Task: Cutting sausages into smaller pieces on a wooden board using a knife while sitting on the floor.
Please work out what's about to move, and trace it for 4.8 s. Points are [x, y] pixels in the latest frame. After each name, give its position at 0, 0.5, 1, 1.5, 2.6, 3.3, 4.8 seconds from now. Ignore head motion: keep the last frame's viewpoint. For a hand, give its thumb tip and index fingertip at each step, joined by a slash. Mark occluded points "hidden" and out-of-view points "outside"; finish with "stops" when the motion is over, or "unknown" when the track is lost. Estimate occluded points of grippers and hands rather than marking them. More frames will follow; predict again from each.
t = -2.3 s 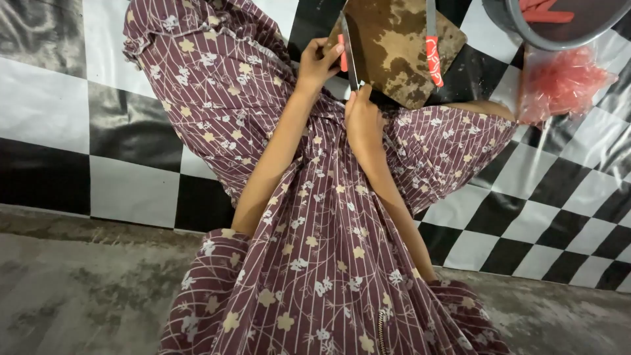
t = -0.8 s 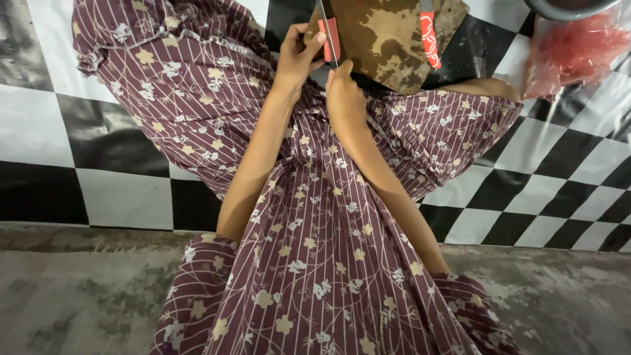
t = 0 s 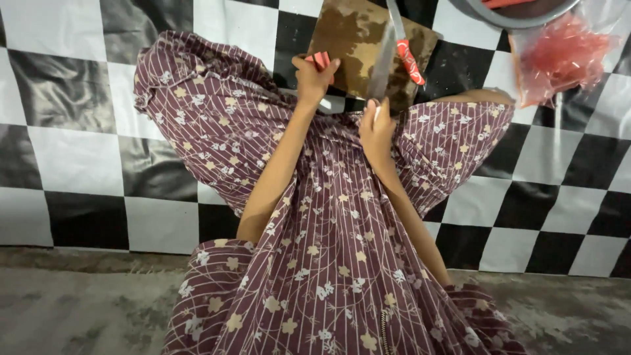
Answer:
large knife with white handle: [381, 74] [425, 84] [434, 85] [451, 101] [446, 87] [343, 55] [339, 60]
short pink sausage piece: [320, 61] [287, 37] hidden hidden hidden hidden hidden
pink sausage: hidden hidden hidden hidden [358, 40] [335, 56] [351, 47]
left hand: [334, 61]/[309, 60] [299, 37]/[294, 26] unknown
right hand: [369, 104]/[367, 105] [408, 105]/[400, 103] [411, 107]/[405, 105] [429, 109]/[420, 109] [423, 105]/[409, 107] [352, 88]/[359, 79] [346, 90]/[356, 83]

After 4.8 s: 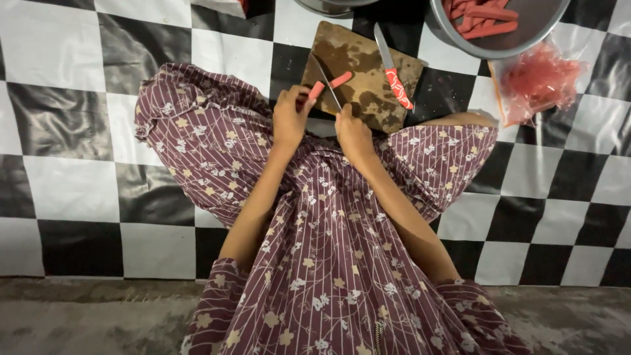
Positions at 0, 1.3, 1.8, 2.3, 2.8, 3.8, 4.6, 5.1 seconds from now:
large knife with white handle: [330, 90] [320, 99] [318, 95] [316, 91] [314, 85] [315, 97] [312, 94] [312, 91]
left hand: [314, 102]/[308, 94] [312, 92]/[304, 91] [311, 90]/[304, 90] [311, 91]/[305, 90] [307, 91]/[304, 89] stops
right hand: [338, 116]/[347, 109] [330, 129]/[337, 127] [328, 123]/[335, 124] [325, 116]/[332, 117] [323, 113]/[332, 112] [326, 124]/[334, 119] [324, 119]/[332, 119] [323, 118]/[331, 116]

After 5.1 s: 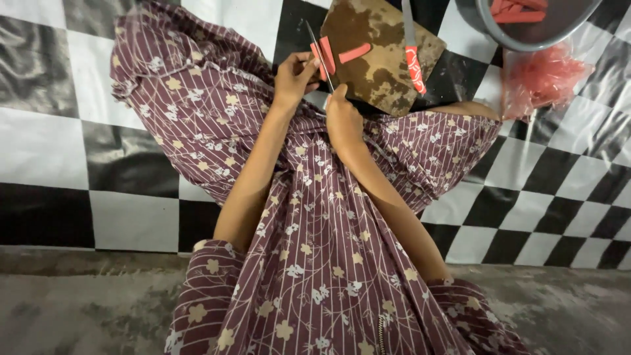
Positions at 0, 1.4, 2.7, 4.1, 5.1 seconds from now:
large knife with white handle: [323, 66] [413, 92] [419, 83] [405, 86] [449, 111]
pink sausage half: [323, 58] [300, 58] hidden hidden hidden
white paper tissue: hidden hidden hidden [338, 135] [335, 151]
left hand: [316, 61]/[315, 59] [306, 48]/[301, 52] unknown
right hand: [333, 98]/[341, 96] [373, 117]/[388, 115] [380, 109]/[387, 110] [392, 115]/[408, 110] [385, 148]/[390, 124]

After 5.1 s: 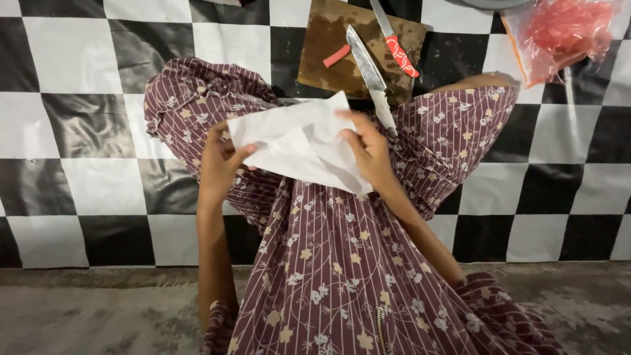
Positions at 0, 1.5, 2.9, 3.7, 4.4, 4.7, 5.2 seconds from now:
white paper tissue: [301, 143] [363, 149] [349, 132] [365, 134] [367, 124] [379, 125] [380, 137]
left hand: [253, 143]/[235, 122] [322, 166]/[324, 125] [328, 134]/[335, 123] [346, 123]/[355, 110] [355, 103]/[340, 89] [354, 120]/[354, 113] [363, 125]/[360, 128]
right hand: [345, 130]/[345, 108] [395, 161]/[388, 133] [358, 139]/[359, 130] [400, 138]/[390, 146] [376, 126]/[373, 99] [398, 117]/[395, 96] [401, 135]/[400, 115]

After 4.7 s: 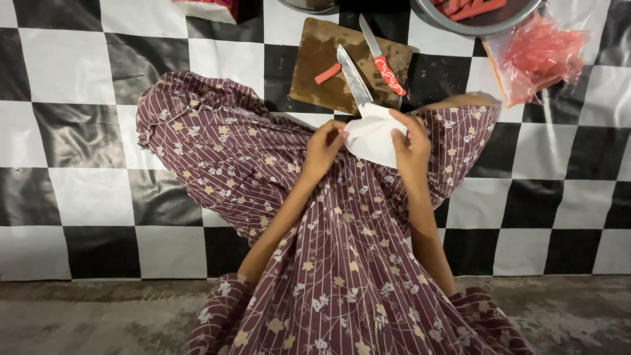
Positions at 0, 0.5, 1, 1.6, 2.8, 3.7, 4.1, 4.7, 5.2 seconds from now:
large knife with white handle: [360, 91] [360, 91] [360, 91] [360, 91] [360, 91] [360, 91] [364, 78] [368, 93] [346, 103]
white paper tissue: [375, 138] [376, 149] [353, 195] [363, 148] [392, 126] [396, 135] [399, 131] [393, 136] [400, 164]
left hand: [350, 132]/[350, 126] [359, 138]/[356, 140] [353, 183]/[359, 175] [318, 135]/[310, 113] [348, 114]/[342, 111] [366, 114]/[355, 117] [368, 106]/[371, 101] [387, 149]/[383, 110] [380, 148]/[371, 114]
right hand: [393, 131]/[390, 112] [396, 148]/[395, 129] [404, 186]/[352, 141] [402, 152]/[429, 125] [430, 123]/[427, 127] [429, 134]/[425, 136] [437, 136]/[430, 137] [429, 116]/[421, 108] [449, 169]/[445, 160]

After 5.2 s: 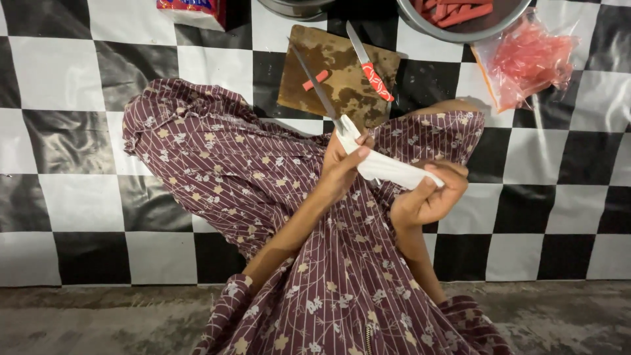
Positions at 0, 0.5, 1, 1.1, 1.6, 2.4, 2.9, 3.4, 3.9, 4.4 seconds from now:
large knife with white handle: [330, 108] [325, 123] [330, 113] [335, 112] [340, 112] [356, 117] [352, 107] [393, 97] [352, 101] [332, 103]
pink sausage: [315, 80] [315, 80] [315, 80] [315, 80] [315, 80] [315, 80] [315, 80] [315, 80] [315, 80] [297, 79]
white paper tissue: [386, 168] [366, 152] [358, 149] [358, 149] [349, 154] [345, 159] [345, 152] [382, 135] [360, 127] [340, 125]
left hand: [367, 152]/[359, 119] [357, 156]/[360, 154] [333, 141]/[351, 147] [334, 142]/[352, 149] [322, 137]/[353, 139] [343, 153]/[341, 150] [337, 140]/[337, 130] [359, 155]/[356, 150] [339, 126]/[339, 128] [316, 90]/[308, 84]
right hand: [433, 172]/[429, 164] [391, 120]/[377, 116] [376, 119]/[366, 119] [377, 118]/[366, 118] [360, 121]/[355, 122] [356, 142]/[355, 141] [346, 156]/[332, 147] [374, 135]/[370, 132] [347, 125]/[361, 124] [333, 126]/[345, 126]

